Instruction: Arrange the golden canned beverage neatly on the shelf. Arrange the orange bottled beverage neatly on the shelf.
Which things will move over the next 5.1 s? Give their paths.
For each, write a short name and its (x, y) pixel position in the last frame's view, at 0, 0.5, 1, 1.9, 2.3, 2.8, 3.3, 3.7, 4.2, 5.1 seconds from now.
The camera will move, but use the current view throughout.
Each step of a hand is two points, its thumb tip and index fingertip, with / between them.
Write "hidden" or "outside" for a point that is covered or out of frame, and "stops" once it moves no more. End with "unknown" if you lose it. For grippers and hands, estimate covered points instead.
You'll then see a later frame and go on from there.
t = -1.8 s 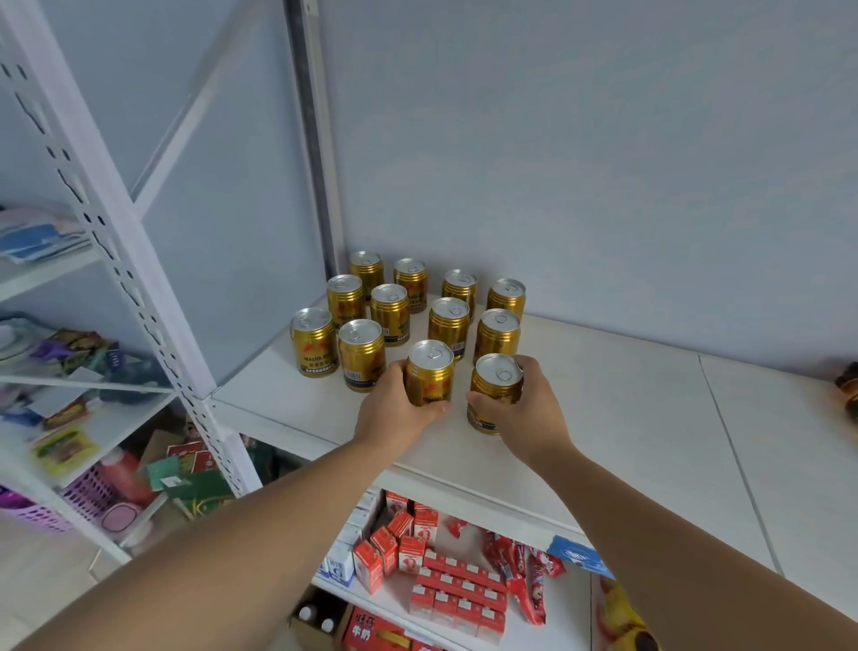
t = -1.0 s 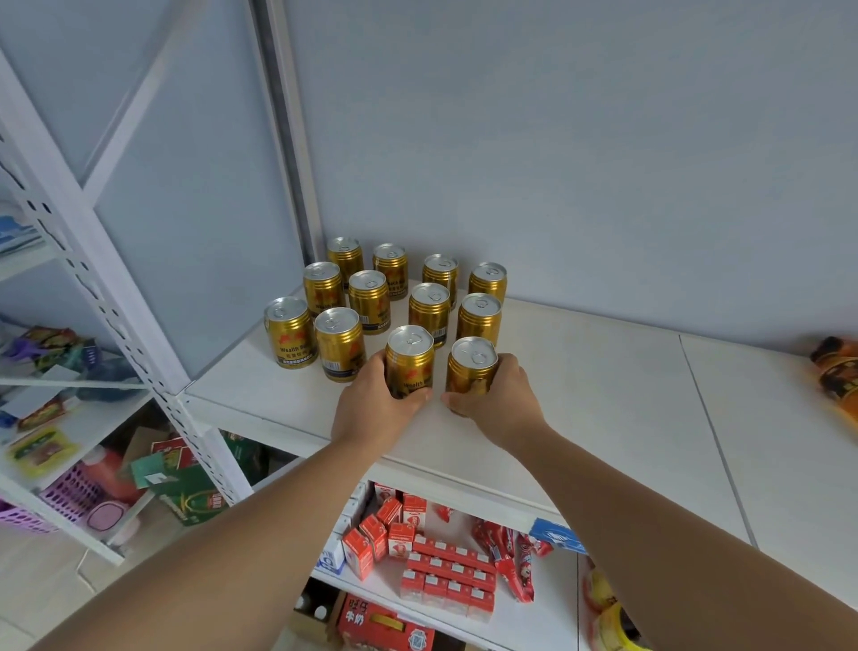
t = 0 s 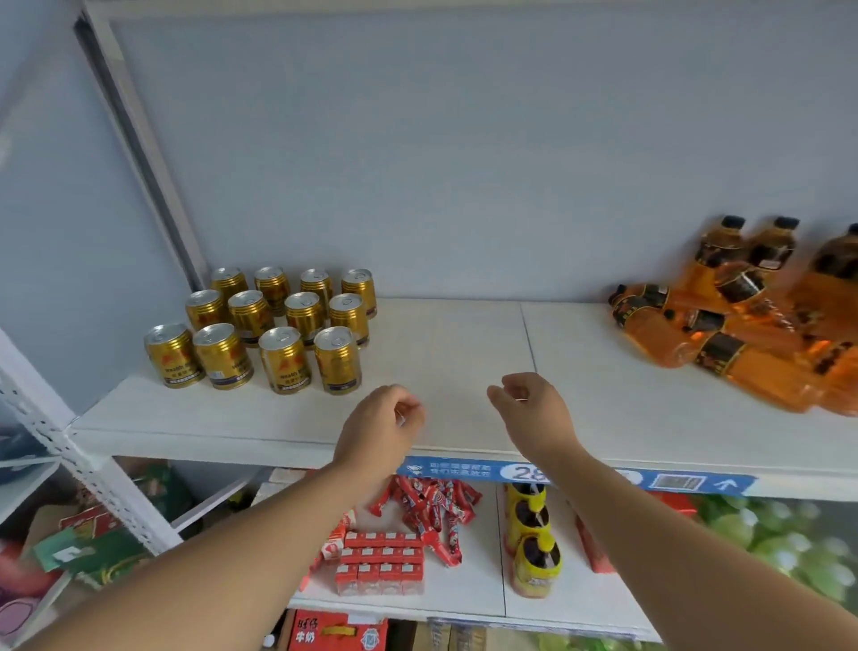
orange drink bottle with black cap: (650, 329) (650, 329) (650, 329) (648, 333) (658, 312) (567, 306) (464, 276) (434, 262) (429, 254) (450, 267)
orange drink bottle with black cap: (751, 369) (751, 369) (751, 369) (751, 361) (762, 337) (648, 317) (524, 287) (482, 274) (465, 265) (476, 266)
left hand: (422, 408)/(419, 405) (668, 433)/(653, 442) (675, 361)/(653, 380) (652, 299)/(621, 311) (661, 295)/(636, 300) (574, 298)/(542, 288) (472, 273)/(457, 263) (443, 263)/(425, 251) (439, 259)/(417, 245) (498, 332)/(494, 336)
right hand: (494, 385)/(505, 377) (770, 443)/(772, 438) (803, 410)/(818, 399) (734, 372)/(764, 358) (734, 344)/(756, 341) (622, 330)/(639, 320) (505, 300)/(521, 286) (467, 292)/(484, 275) (451, 290)/(466, 269) (549, 332)/(558, 322)

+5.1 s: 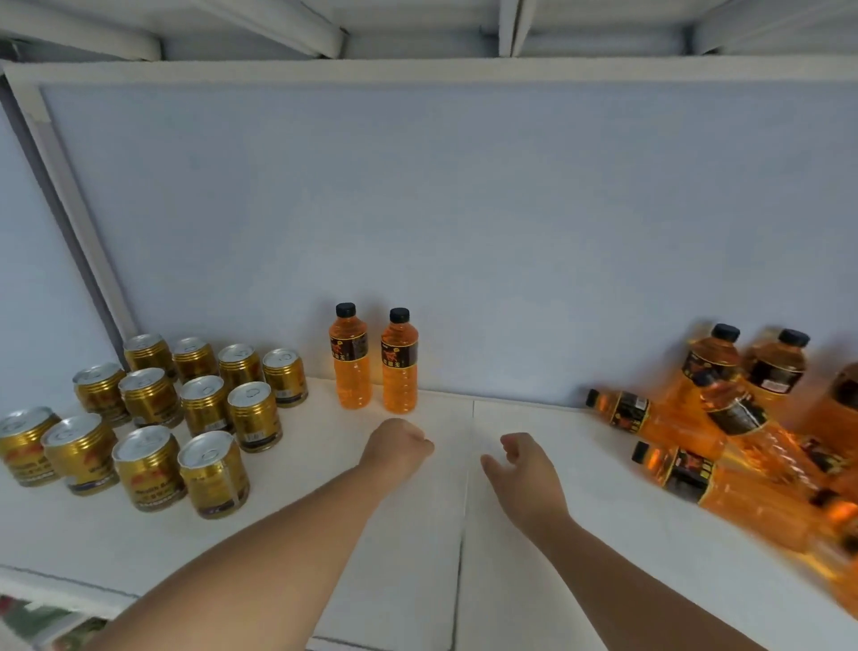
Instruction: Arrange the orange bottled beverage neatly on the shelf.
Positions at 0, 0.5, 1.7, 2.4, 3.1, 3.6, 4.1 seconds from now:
orange drink bottle with black cap: (724, 490) (724, 490) (736, 488) (755, 481) (615, 473) (423, 453) (342, 409)
orange drink bottle with black cap: outside outside outside outside (723, 535) (527, 496) (419, 430)
left hand: (429, 443)/(426, 447) (643, 534)/(633, 528) (708, 434)/(674, 460) (753, 455)/(701, 440) (655, 460)/(620, 409) (450, 427)/(434, 409) (360, 387)/(348, 364)
right hand: (486, 454)/(504, 437) (699, 577)/(718, 558) (856, 566)/outside (850, 565)/outside (667, 567)/(703, 533) (493, 542)/(519, 500) (392, 465)/(422, 437)

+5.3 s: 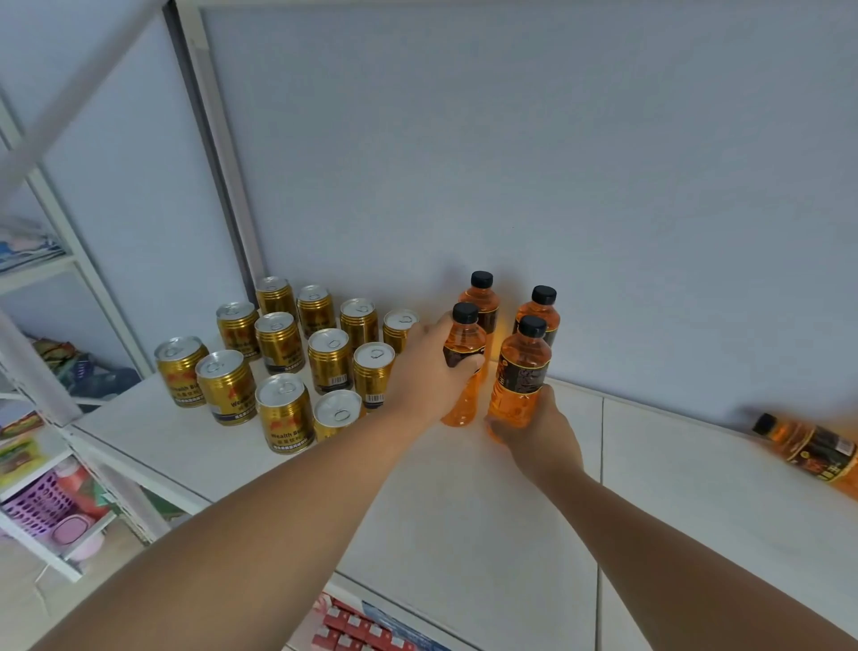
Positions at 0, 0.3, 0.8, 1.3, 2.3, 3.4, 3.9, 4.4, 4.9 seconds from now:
orange drink bottle with black cap: (818, 452) (818, 452) (818, 452) (818, 452) (818, 452) (849, 470) (840, 471) outside (851, 451)
left hand: (479, 350)/(460, 308) (478, 351)/(456, 309) (473, 381)/(448, 339) (506, 462)/(490, 449) outside (828, 448)/(800, 454) (832, 431)/(785, 433) outside/(799, 397) outside
right hand: (489, 410)/(517, 387) (487, 409)/(517, 386) (488, 415)/(518, 396) (548, 474)/(588, 443) outside outside outside outside outside

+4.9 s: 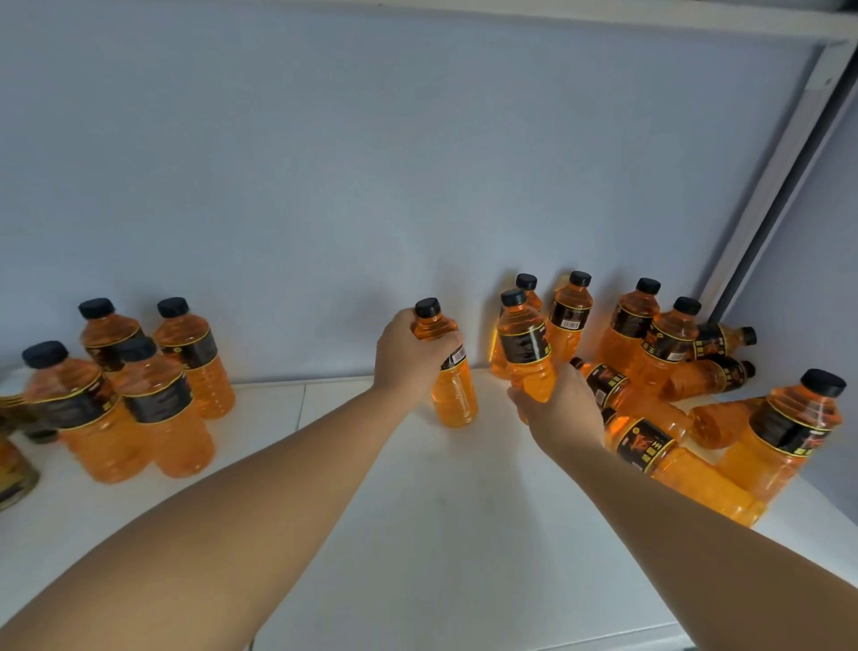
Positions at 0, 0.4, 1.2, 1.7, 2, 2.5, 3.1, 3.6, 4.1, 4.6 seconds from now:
orange drink bottle with black cap: (445, 364) (400, 402) (267, 367) (266, 354) (268, 353) (267, 355) (267, 347) stops
orange drink bottle with black cap: (527, 352) (484, 388) (357, 366) (332, 352) stops
left hand: (456, 332)/(438, 324) (425, 367)/(406, 348) (292, 335)/(282, 327) (289, 331)/(271, 310) (289, 331)/(273, 309) (293, 353)/(255, 317) (291, 409)/(270, 395) (427, 491)/(418, 474) (608, 556)/(593, 528) (573, 404)/(560, 388)
right hand: (513, 387)/(538, 373) (459, 417)/(488, 407) (339, 400)/(360, 387) (319, 389)/(336, 369) (315, 389)/(328, 370) (315, 392)/(331, 370) (342, 417)/(376, 389) (497, 504)/(532, 464) (712, 604)/(761, 565) (678, 510)/(739, 477)

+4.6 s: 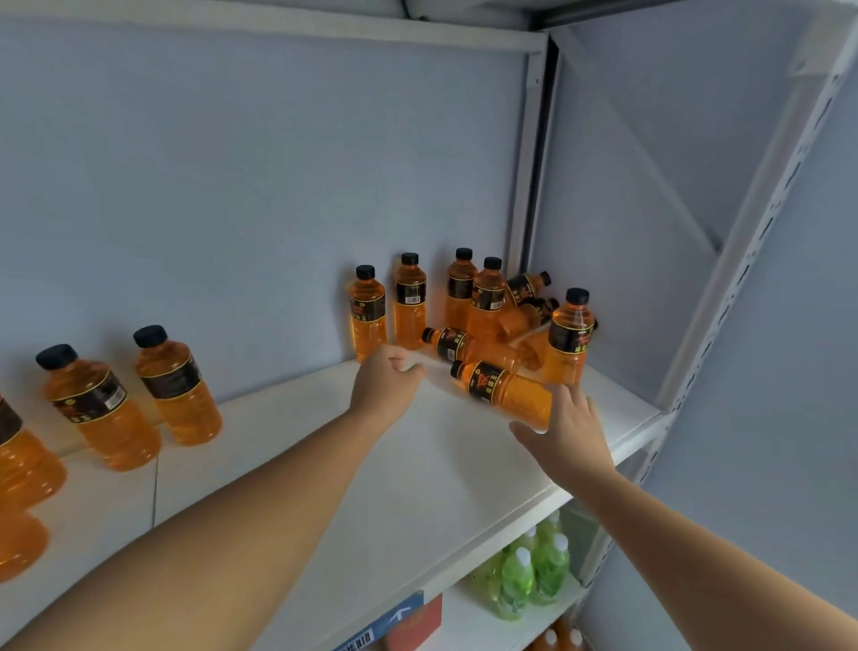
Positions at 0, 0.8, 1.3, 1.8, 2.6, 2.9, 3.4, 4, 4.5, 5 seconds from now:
orange drink bottle with black cap: (367, 313) (374, 315) (380, 329) (335, 366) (101, 440) (75, 458) (70, 458) (78, 455) stops
orange drink bottle with black cap: (507, 391) (513, 395) (506, 388) (447, 375) (250, 397) (203, 418) (187, 417) (179, 423) stops
left hand: (422, 362)/(409, 352) (389, 312)/(360, 290) (396, 309)/(373, 299) (352, 342)/(321, 329) (125, 404)/(80, 374) (98, 425)/(59, 401) (93, 436)/(30, 409) (99, 506)/(81, 501) (298, 468)/(295, 469) (521, 459)/(521, 464)
right hand: (511, 418)/(546, 379) (498, 402)/(526, 369) (494, 398)/(519, 370) (431, 395)/(447, 382) (216, 433)/(247, 393) (169, 454)/(205, 404) (168, 468)/(196, 410) (180, 477)/(226, 427) (362, 469)/(376, 436) (595, 476)/(599, 452)

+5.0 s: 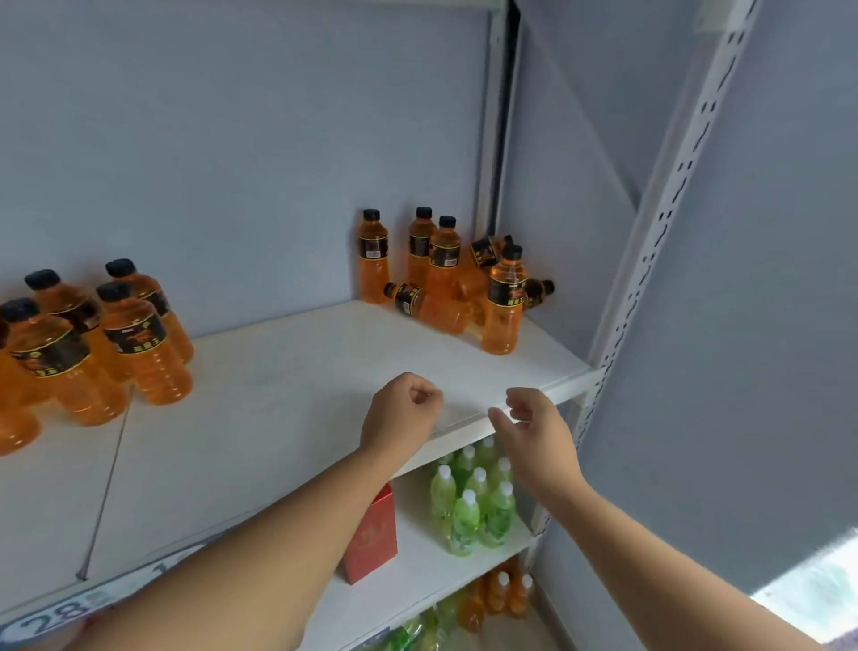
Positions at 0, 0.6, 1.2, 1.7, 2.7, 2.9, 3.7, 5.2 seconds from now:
orange drink bottle with black cap: (428, 306) (428, 306) (432, 312) (433, 305) (203, 388) (84, 434) outside outside
orange drink bottle with black cap: (504, 301) (504, 301) (507, 299) (502, 298) (304, 365) (225, 385) outside outside
left hand: (437, 392)/(434, 395) (418, 300)/(401, 306) (423, 277)/(395, 298) (430, 278)/(400, 277) (230, 364)/(187, 335) (118, 403)/(71, 377) outside outside
right hand: (494, 407)/(507, 390) (484, 327)/(517, 310) (480, 322)/(506, 304) (474, 320)/(502, 300) (289, 411)/(305, 377) (207, 438)/(229, 401) outside outside

